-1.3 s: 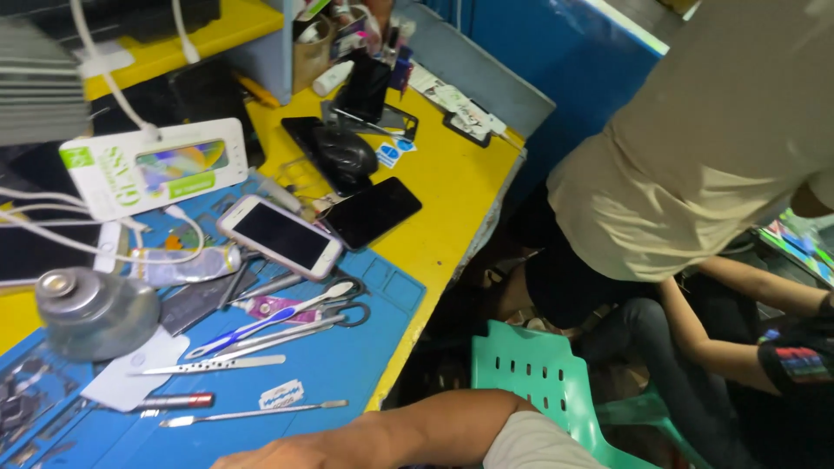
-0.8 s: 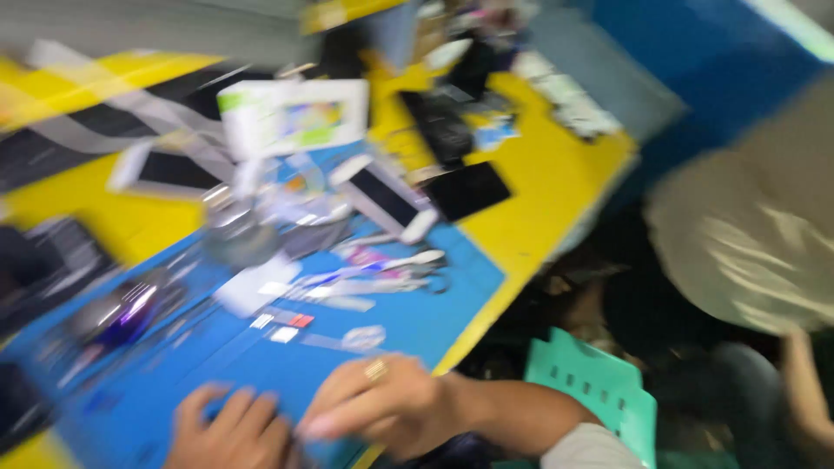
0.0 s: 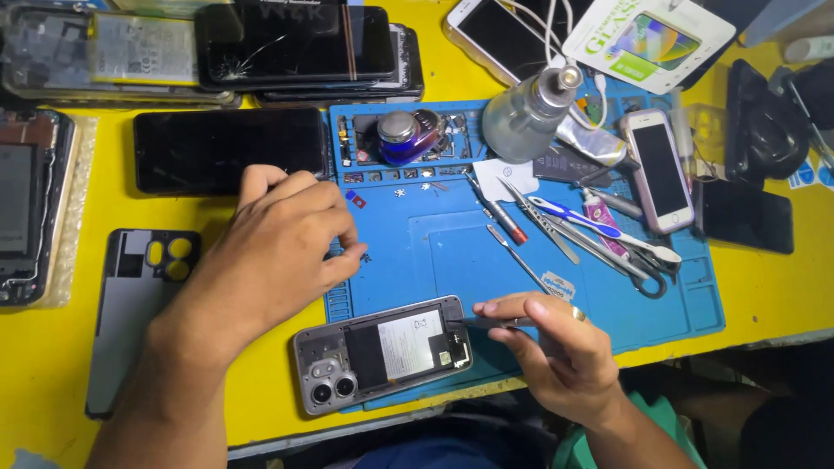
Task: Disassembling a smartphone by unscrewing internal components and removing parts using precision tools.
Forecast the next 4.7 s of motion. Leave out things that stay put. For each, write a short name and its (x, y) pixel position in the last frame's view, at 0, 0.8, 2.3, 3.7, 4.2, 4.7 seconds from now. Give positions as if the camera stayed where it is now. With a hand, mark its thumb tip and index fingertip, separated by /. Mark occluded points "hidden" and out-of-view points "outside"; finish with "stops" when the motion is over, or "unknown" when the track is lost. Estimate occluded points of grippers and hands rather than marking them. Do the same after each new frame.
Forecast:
small flat black phone part: (500, 322) (454, 327) (428, 314) hidden hidden hidden
left hand: (367, 254)/(346, 257) (448, 344)/(455, 307) (453, 323)/(462, 340) (449, 326)/(434, 319) unknown
right hand: (506, 338)/(534, 304) (453, 357)/(460, 342) (477, 347)/(473, 331) (505, 371)/(479, 355) unknown

